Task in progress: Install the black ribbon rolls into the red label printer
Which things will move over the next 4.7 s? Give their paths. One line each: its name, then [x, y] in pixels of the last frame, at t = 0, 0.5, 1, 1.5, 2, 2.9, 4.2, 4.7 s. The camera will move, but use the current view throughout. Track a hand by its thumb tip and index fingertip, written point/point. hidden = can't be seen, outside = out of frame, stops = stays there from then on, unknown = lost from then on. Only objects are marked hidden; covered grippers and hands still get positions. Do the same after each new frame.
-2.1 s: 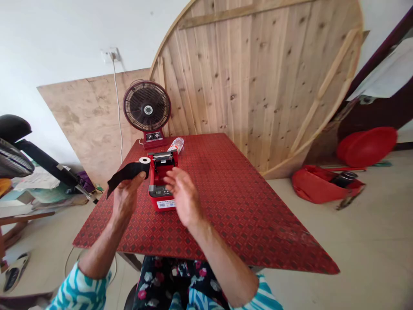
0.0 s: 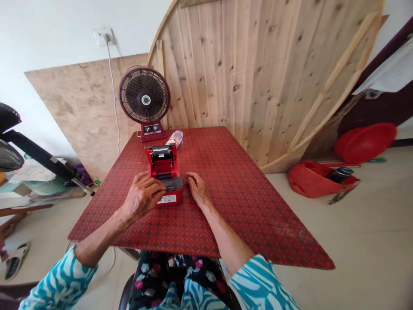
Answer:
red label printer: [167, 180] [161, 178] [148, 181] [156, 181] [156, 177] [152, 181] [164, 180] [172, 180]
left hand: [164, 190]/[165, 191] [160, 195]/[165, 193] [160, 199]/[163, 193] [151, 170]/[155, 167] [154, 175]/[154, 165] [153, 182]/[154, 166] [159, 165]/[161, 162] [168, 173]/[168, 175]
right hand: [190, 178]/[184, 175] [179, 146]/[176, 144] [178, 170]/[177, 164] [179, 171]/[179, 164] [179, 172]/[181, 162] [186, 176]/[184, 173] [185, 176]/[181, 172] [184, 175]/[180, 170]

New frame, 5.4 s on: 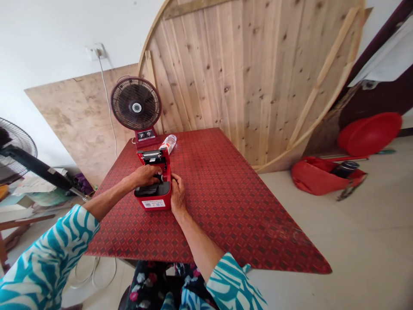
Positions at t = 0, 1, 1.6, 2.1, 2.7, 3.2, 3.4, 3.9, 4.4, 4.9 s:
black ribbon roll: [156, 179] [131, 169] stops
black ribbon roll: [143, 161] [143, 161] [143, 161] [144, 161] [112, 163] [145, 174] [156, 175] [158, 179] stops
left hand: [157, 181]/[161, 177] [133, 168]/[131, 164] [140, 164]/[141, 159] [146, 161]/[145, 159] [112, 157]/[119, 157] [144, 177]/[148, 168] [158, 180]/[159, 175] [160, 184]/[163, 180] [152, 186]/[155, 186] [153, 191]/[155, 191]

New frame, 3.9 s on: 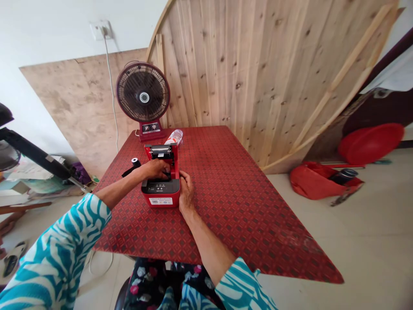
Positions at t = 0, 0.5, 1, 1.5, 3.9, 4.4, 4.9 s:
left hand: [167, 180]/[170, 176] [160, 183]/[163, 182] [163, 189]/[164, 189] [160, 196]/[165, 196] [147, 186]/[152, 165] [148, 186]/[150, 165] [148, 177]/[154, 168]
right hand: [182, 178]/[178, 172] [182, 178]/[178, 173] [182, 178]/[178, 172] [181, 162]/[179, 159] unknown

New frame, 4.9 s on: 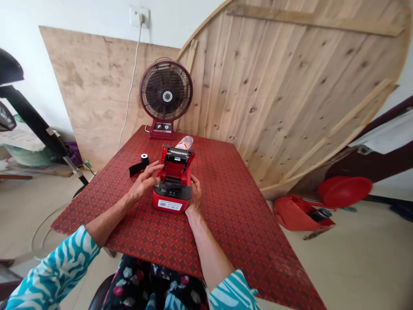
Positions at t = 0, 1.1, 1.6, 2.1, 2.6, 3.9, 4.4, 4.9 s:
black ribbon roll: [145, 161] [145, 161] [145, 161] [145, 161] [145, 161] [167, 173] [174, 181] [175, 179]
black ribbon roll: [173, 180] [178, 163] [154, 144] [152, 152] stops
left hand: [160, 175]/[166, 167] [171, 166]/[178, 157] [154, 143]/[153, 139] unknown

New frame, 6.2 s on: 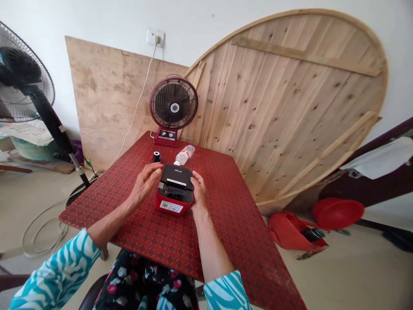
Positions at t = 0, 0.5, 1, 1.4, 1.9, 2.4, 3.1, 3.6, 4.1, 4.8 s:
black ribbon roll: [176, 184] [176, 184] [176, 184] [176, 184] [176, 184] [176, 184] [177, 179] [186, 179] [180, 164] [154, 165]
left hand: [162, 175]/[165, 170] [167, 176]/[166, 164] [160, 183]/[169, 165] [161, 185]/[170, 164] [160, 186]/[165, 165] [161, 179]/[168, 167] [174, 181]/[175, 183] [178, 180]/[182, 178] [164, 162]/[161, 157] [149, 159]/[145, 158]

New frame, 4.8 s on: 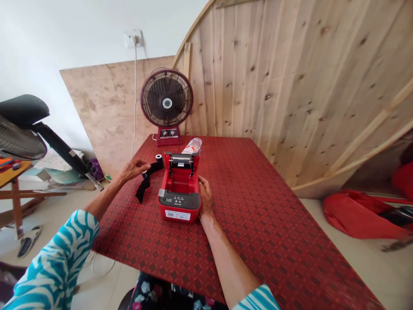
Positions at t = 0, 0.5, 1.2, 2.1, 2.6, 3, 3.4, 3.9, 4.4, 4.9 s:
black ribbon roll: [146, 175] [146, 184] stops
black ribbon roll: [159, 161] [160, 160] [154, 176] [217, 180] [200, 184] [171, 171] [180, 179] [180, 179] [182, 186] [182, 190]
left hand: [149, 167]/[146, 166] [159, 162]/[160, 158] [150, 174]/[155, 167] [172, 164]/[165, 153] [194, 196]/[187, 184] [170, 180]/[167, 172] [178, 185]/[175, 180] [179, 186]/[180, 181] [177, 182]/[176, 182] [171, 210]/[176, 209]
right hand: [199, 182]/[196, 177] [199, 182]/[195, 177] [207, 177]/[203, 173] [216, 184]/[212, 170] [197, 196]/[197, 178] [215, 183]/[213, 170] [209, 183]/[206, 176] [204, 185]/[201, 178] stops

